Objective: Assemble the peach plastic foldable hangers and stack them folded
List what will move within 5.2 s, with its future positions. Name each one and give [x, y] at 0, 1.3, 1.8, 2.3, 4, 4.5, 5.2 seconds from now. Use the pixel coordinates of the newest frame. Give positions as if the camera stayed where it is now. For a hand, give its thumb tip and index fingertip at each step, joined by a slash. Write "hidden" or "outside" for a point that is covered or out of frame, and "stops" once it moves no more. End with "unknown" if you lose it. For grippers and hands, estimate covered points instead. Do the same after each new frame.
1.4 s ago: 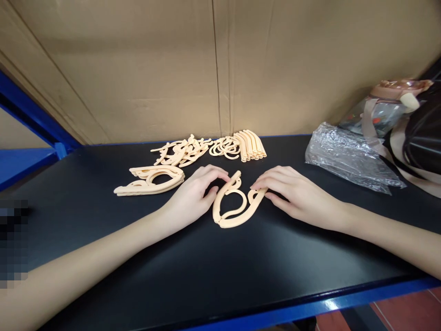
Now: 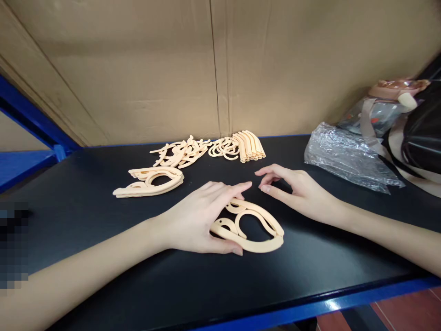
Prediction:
folded peach plastic hanger: [248, 226] [208, 164] [152, 175] stops
left hand: [240, 251]/[251, 185] [205, 182]/[206, 143] [154, 184]/[153, 163] [155, 186]/[155, 166] [141, 194]/[150, 157] [140, 196]/[151, 159] [139, 191]/[153, 161]
right hand: [262, 190]/[256, 179] [268, 182]/[257, 191] [261, 191]/[256, 196] [260, 195]/[256, 199] unknown

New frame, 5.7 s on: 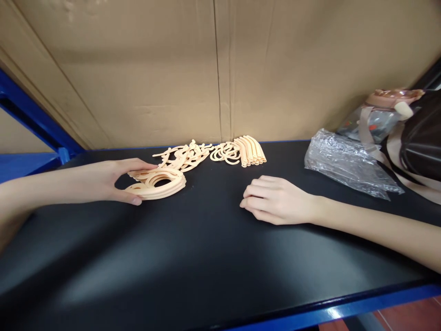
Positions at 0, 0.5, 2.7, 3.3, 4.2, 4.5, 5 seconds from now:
flat notched peach hanger extension: hidden hidden hidden [207, 160] [236, 205] stops
flat notched peach hanger extension: hidden hidden hidden hidden hidden [201, 149] [219, 176]
right hand: [249, 208]/[247, 207] [249, 205]/[245, 205] [250, 203]/[245, 203] [251, 188]/[249, 191] stops

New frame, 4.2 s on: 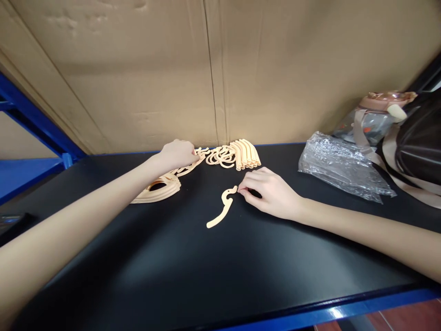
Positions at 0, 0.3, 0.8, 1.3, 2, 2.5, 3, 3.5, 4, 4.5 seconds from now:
flat notched peach hanger extension: [225, 209] [225, 209] [225, 209] [225, 209] [225, 209] [225, 209] [225, 209] [232, 211] [253, 210] [253, 210]
flat notched peach hanger extension: hidden [196, 154] [211, 180] [220, 205] [222, 207] [222, 207] [222, 207] [225, 211] [251, 215] [251, 215]
peach plastic hanger hook: hidden hidden hidden hidden hidden [227, 160] [221, 168] [215, 184] [222, 203] [223, 202]
left hand: [197, 159]/[189, 164] [196, 158]/[191, 162] [205, 183]/[195, 190] [217, 209]/[208, 216] [217, 163]/[210, 168] [221, 157]/[222, 160] [219, 155]/[223, 157] [209, 202]/[219, 198] [227, 216]/[229, 204] [227, 219]/[232, 202]
right hand: [243, 191]/[241, 195] [243, 192]/[240, 195] [243, 188]/[243, 193] [245, 189]/[244, 193] [244, 188]/[243, 193] [244, 189]/[242, 193] [243, 189]/[242, 193] [243, 189]/[243, 194] [258, 164]/[254, 164] [247, 170]/[246, 157]

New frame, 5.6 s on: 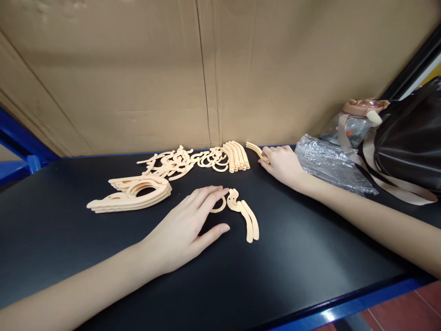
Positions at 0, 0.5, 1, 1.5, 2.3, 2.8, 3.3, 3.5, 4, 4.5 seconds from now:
peach plastic hanger hook: [218, 206] [231, 221] [230, 228] [230, 228] [230, 228] [230, 228] [231, 230] [237, 234] [236, 232] [235, 225]
curved peach hanger arm: [257, 152] [261, 147] [221, 182] [224, 185] [223, 183] [224, 192] stops
curved peach hanger arm: [258, 149] [262, 145] [222, 178] [224, 181] [224, 178] [224, 188] stops
left hand: [226, 225]/[229, 192] [231, 251]/[240, 205] [212, 203]/[215, 184] [212, 199]/[208, 178] [214, 201]/[207, 176] [205, 197]/[208, 191] [224, 223]/[226, 211] [230, 244]/[230, 243] [228, 239]/[227, 242] [232, 243]/[224, 235]
right hand: [263, 159]/[264, 159] [268, 154]/[267, 150] [246, 184]/[228, 177] [247, 184]/[235, 175] [246, 185]/[239, 185] [245, 195]/[241, 190] [246, 205]/[250, 202] [246, 214]/[245, 207] [238, 211]/[224, 205] [242, 202]/[233, 200]

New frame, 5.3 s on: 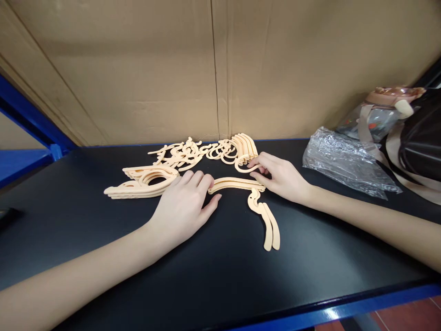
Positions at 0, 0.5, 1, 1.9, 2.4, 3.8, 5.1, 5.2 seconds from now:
peach plastic hanger hook: [244, 165] [262, 160] [256, 167] [256, 175] [251, 172] [246, 179] [244, 187] [245, 187]
curved peach hanger arm: [235, 185] [237, 187] [233, 182] [229, 204] [202, 221] [204, 204] stops
left hand: [218, 194]/[209, 193] [212, 185]/[205, 189] [201, 166]/[201, 175] [213, 172]/[213, 187] [216, 177]/[217, 189] [232, 210]/[236, 207] [232, 214]/[243, 206] [232, 213]/[243, 206]
right hand: [255, 173]/[251, 171] [254, 169]/[255, 171] [251, 177]/[253, 170] [250, 176]/[255, 176] [254, 169]/[254, 172] [250, 182]/[244, 168] [246, 198]/[240, 202] [246, 198]/[240, 201]

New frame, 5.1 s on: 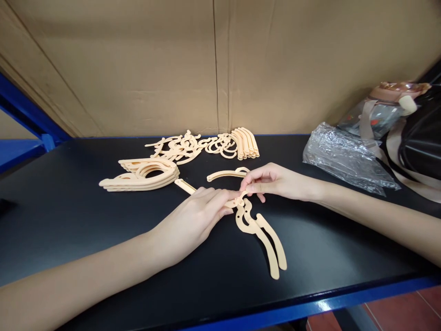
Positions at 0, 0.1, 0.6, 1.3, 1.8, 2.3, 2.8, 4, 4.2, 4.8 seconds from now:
peach plastic hanger hook: [243, 181] [244, 181] [244, 180] [243, 182] [227, 177] [206, 168] [207, 165] [214, 168] stops
curved peach hanger arm: [202, 195] [201, 195] [196, 194] [194, 196] [207, 200] [178, 212] [181, 209] [182, 207] [183, 206] [182, 213]
curved peach hanger arm: [232, 173] [232, 173] [232, 173] [232, 173] [232, 173] [232, 173] [232, 175] [240, 186] [240, 188] [239, 192]
left hand: [230, 208]/[241, 199] [230, 207]/[241, 199] [228, 203]/[233, 201] [228, 203]/[224, 208] [226, 201]/[222, 204] [218, 186]/[214, 183] [217, 178]/[218, 180] [216, 176]/[223, 183] [215, 174]/[224, 181] [220, 186]/[223, 189]
right hand: [245, 192]/[239, 196] [245, 192]/[239, 195] [244, 190]/[239, 193] [243, 191]/[238, 195] [242, 185]/[241, 174] [250, 175]/[248, 178] [244, 179]/[235, 174] [237, 194]/[262, 192] [237, 196]/[263, 194] [239, 200]/[260, 193]

